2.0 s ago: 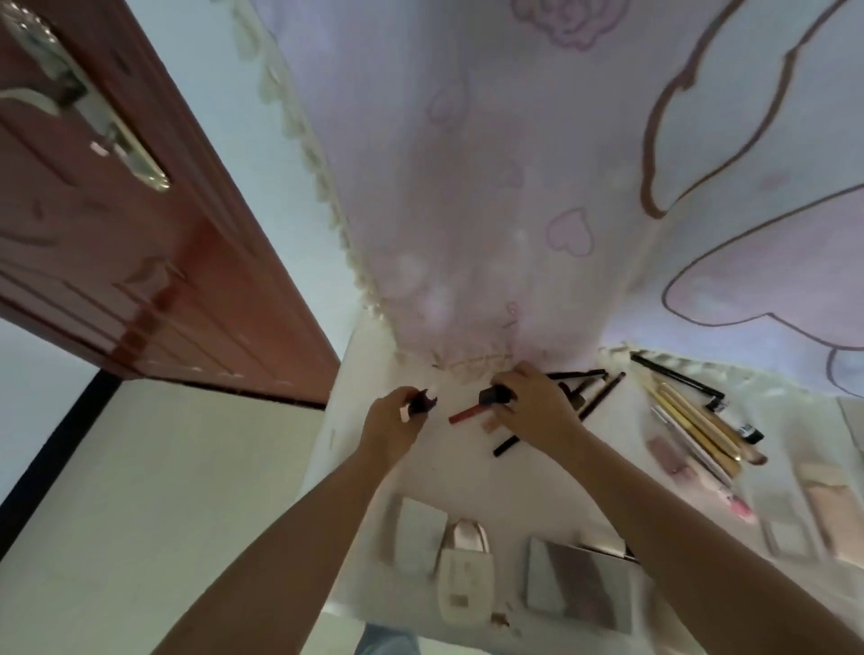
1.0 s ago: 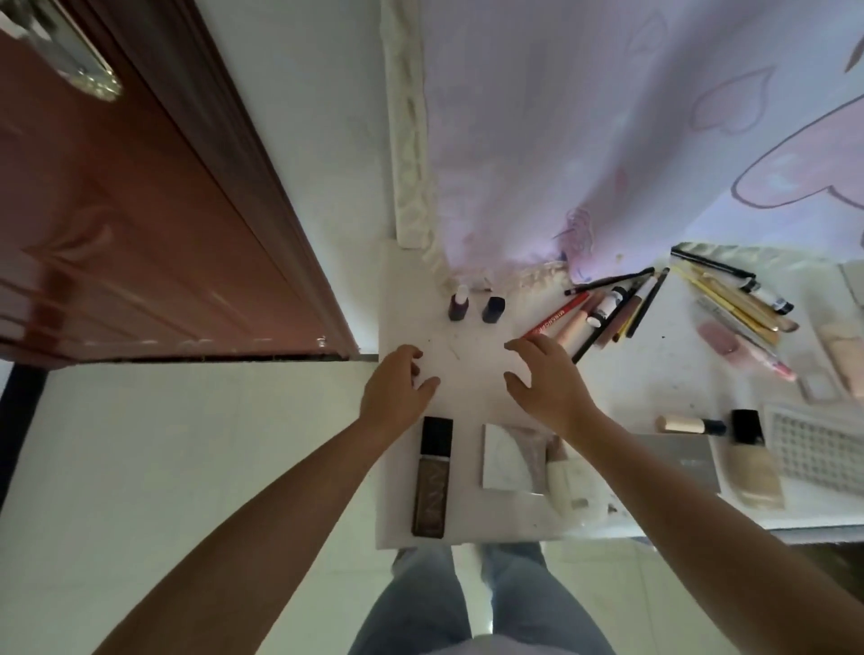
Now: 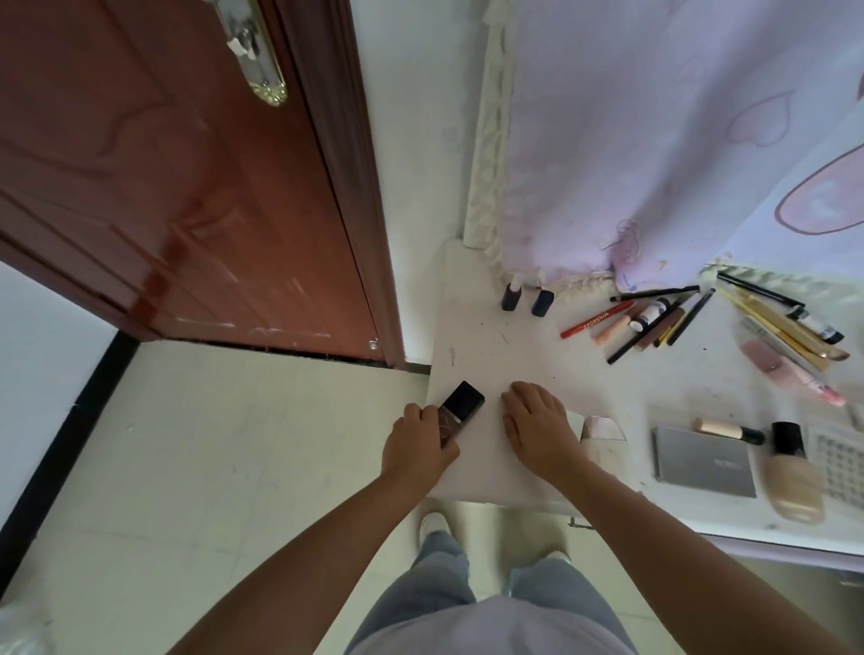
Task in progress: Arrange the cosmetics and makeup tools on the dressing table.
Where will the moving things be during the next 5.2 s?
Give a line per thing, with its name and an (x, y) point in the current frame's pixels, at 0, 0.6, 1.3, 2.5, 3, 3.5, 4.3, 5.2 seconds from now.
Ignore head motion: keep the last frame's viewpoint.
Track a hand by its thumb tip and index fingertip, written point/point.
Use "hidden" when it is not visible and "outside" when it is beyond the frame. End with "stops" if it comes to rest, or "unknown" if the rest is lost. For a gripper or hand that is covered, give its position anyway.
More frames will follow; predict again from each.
square glass foundation bottle: (444, 423) (464, 406) (456, 361) (479, 419) stops
square black bottle cap: (463, 400) (488, 393) (540, 320) (486, 396) stops
square mirrored silver compact: (571, 427) (571, 427) (571, 427) (546, 418) (546, 415) (633, 409) (834, 295) outside
left hand: (451, 432)/(432, 411) (465, 416)/(459, 390) (457, 379)/(445, 366) (497, 419)/(472, 398) (485, 446)/(450, 419) (596, 404)/(583, 386) (775, 292)/(708, 243) outside
right hand: (508, 425)/(511, 430) (477, 365)/(487, 387) (540, 288)/(549, 308) (530, 448)/(537, 400) (535, 442)/(533, 393) (627, 456)/(606, 386) outside/(836, 285) outside

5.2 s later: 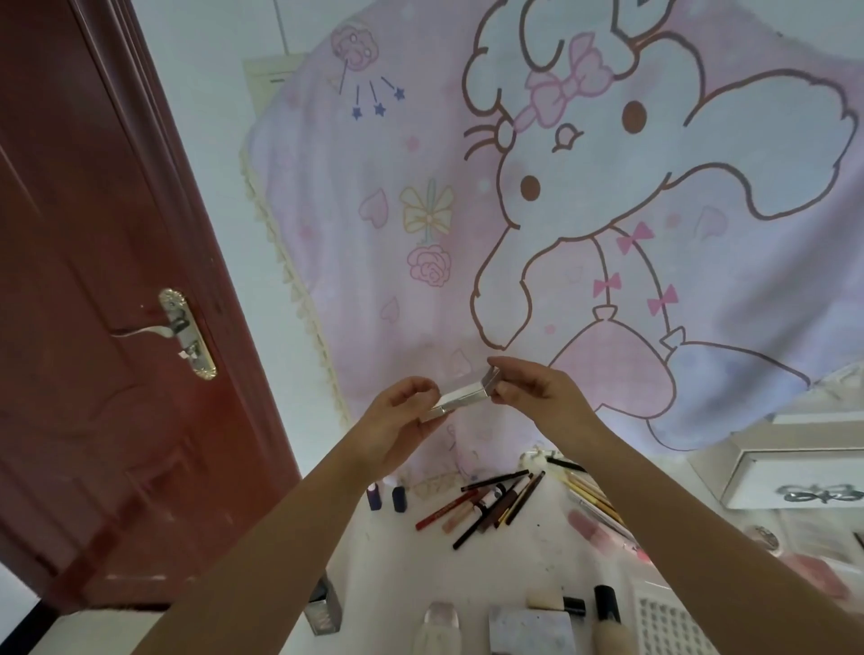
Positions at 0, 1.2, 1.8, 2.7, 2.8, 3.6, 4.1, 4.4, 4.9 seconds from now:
square mirrored silver compact: (462, 396) (441, 437) (384, 545) (343, 615) (346, 613) (367, 617) stops
white oval bottle: (437, 633) (437, 633) (437, 633) (437, 633) (437, 633) (433, 654) (439, 611) (437, 553) (432, 531)
left hand: (436, 392)/(443, 390) (443, 423)/(427, 418) (395, 573)/(388, 517) outside outside outside (443, 611)/(431, 608) (408, 527)/(421, 555) (423, 533)/(418, 524)
right hand: (500, 386)/(487, 356) (455, 412)/(460, 423) (415, 474)/(410, 470) (382, 566)/(390, 579) (382, 570)/(392, 586) (458, 639)/(427, 610) (452, 577)/(461, 592) (447, 506)/(470, 535) (478, 502)/(462, 491)

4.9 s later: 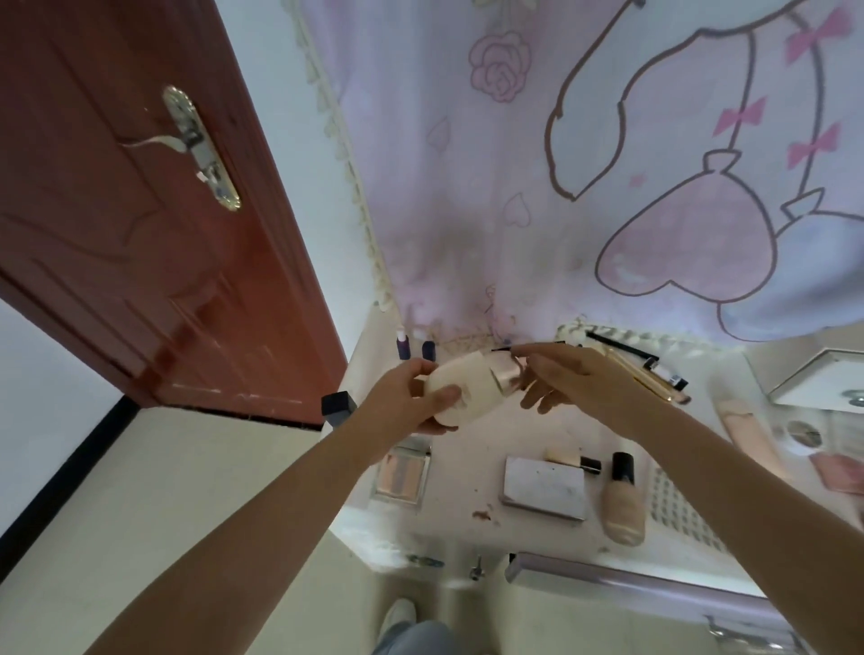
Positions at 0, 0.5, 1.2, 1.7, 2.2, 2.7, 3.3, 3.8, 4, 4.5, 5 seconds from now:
white oval bottle: (470, 385) (487, 353) (478, 370) (455, 404) (456, 475) (451, 466) (472, 472) stops
rectangular silver powder compact: (544, 488) (544, 488) (544, 488) (544, 488) (544, 488) (544, 488) (538, 487) (567, 480) (584, 465) (588, 499) (553, 519)
beige concealer tube with black cap: (574, 461) (574, 461) (574, 461) (574, 461) (574, 461) (574, 461) (575, 453) (590, 439) (596, 433) (612, 419) (612, 419)
left hand: (457, 386)/(453, 377) (463, 338)/(473, 346) (461, 356)/(461, 352) (439, 397)/(447, 402) (456, 495)/(456, 492) (457, 497)/(441, 504) (509, 552)/(503, 553) (538, 516)/(515, 461) (543, 499)/(528, 437) (538, 531)/(524, 455) (534, 549)/(511, 504)
right hand: (521, 364)/(503, 352) (542, 346)/(511, 330) (524, 356)/(499, 329) (503, 369)/(485, 364) (483, 454)/(470, 438) (490, 438)/(473, 434) (541, 510)/(534, 472) (582, 503)/(557, 467) (599, 487)/(559, 454) (583, 494)/(563, 472) (544, 493)/(531, 486)

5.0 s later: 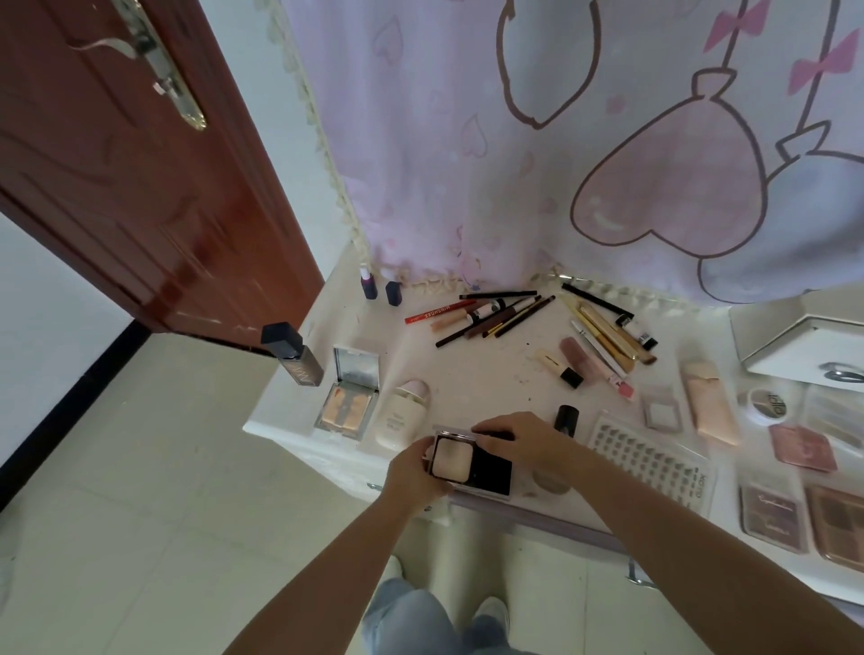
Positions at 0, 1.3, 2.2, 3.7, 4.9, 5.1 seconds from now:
rectangular silver powder compact: (473, 461) (467, 445) stops
beige foundation bottle with round black cap: (555, 463) (557, 454) (569, 444) (525, 402) (544, 443) (540, 458)
left hand: (456, 487)/(447, 445) (473, 477)/(465, 454) (567, 450)/(551, 424) (520, 404)/(509, 368) (541, 453)/(524, 436) (536, 468)/(516, 473)
right hand: (475, 436)/(468, 429) (542, 415)/(556, 417) (598, 390)/(616, 441) (571, 395)/(559, 373) (584, 424)/(564, 401) (625, 433)/(613, 422)

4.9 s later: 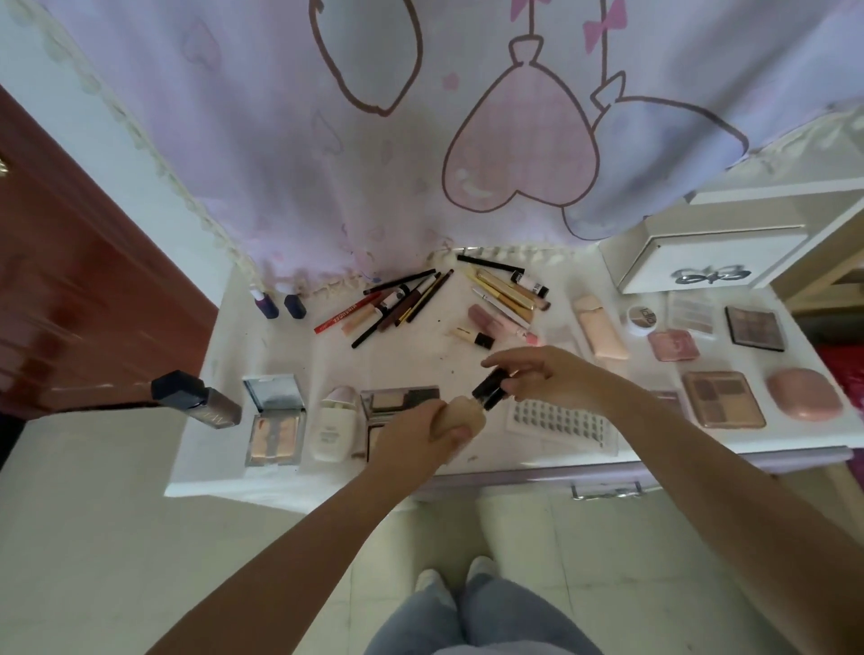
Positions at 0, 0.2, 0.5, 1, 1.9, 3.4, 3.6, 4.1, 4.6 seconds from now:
beige foundation bottle with round black cap: (466, 411) (469, 424) (471, 427) (482, 417) (472, 417) (472, 410) stops
clear false eyelash box: (560, 420) (560, 420) (560, 420) (548, 403) (546, 403) (583, 404) (602, 409) (611, 438) (577, 441)
left hand: (467, 420)/(450, 409) (469, 434)/(452, 444) (471, 435)/(459, 449) (480, 426)/(474, 441) (485, 429)/(447, 429) (576, 434)/(512, 407) (613, 437)/(548, 388) (592, 477)/(546, 415) (547, 479)/(525, 438)
right hand: (496, 383)/(475, 367) (534, 378)/(524, 371) (553, 430)/(549, 373) (547, 447)/(534, 374) (545, 448)/(539, 388) (607, 441)/(544, 389) (620, 445)/(554, 393) (607, 438)/(557, 396) (562, 388)/(545, 387)

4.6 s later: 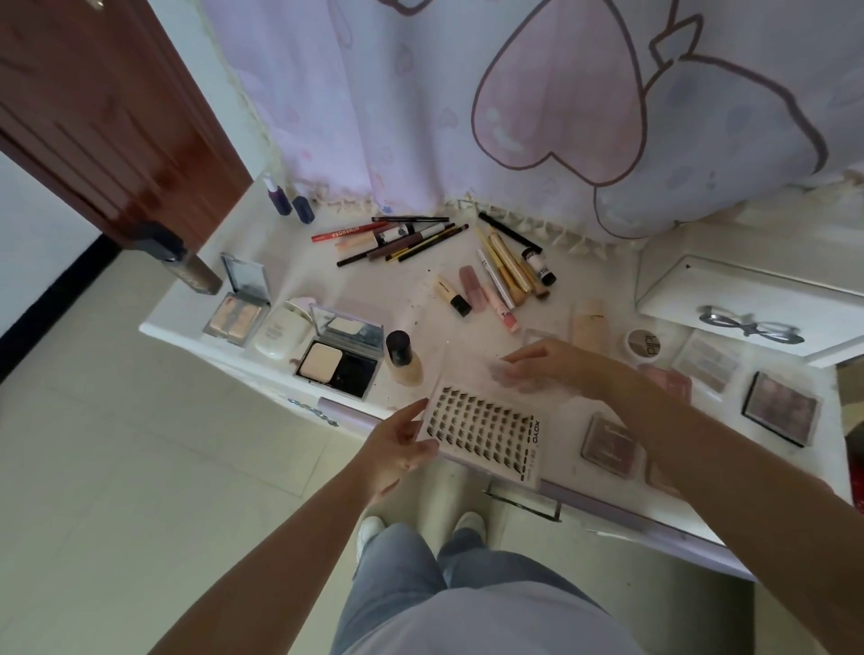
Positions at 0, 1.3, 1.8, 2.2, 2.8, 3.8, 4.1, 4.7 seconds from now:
small four-color eyeshadow palette: (610, 446) (610, 446) (610, 446) (608, 443) (624, 414) (608, 414) (582, 447) (576, 453)
left hand: (440, 455)/(441, 408) (431, 460)/(422, 414) (432, 450)/(419, 411) (522, 434)/(536, 408) (592, 431)/(616, 375) (567, 433)/(576, 386) (553, 453)/(555, 428) (537, 462)/(544, 445)
right hand: (499, 375)/(491, 370) (526, 378)/(522, 370) (565, 378)/(559, 363) (599, 470)/(606, 412) (611, 442)/(615, 391) (628, 405)/(611, 385) (604, 396)/(590, 401) (582, 385)/(586, 408)

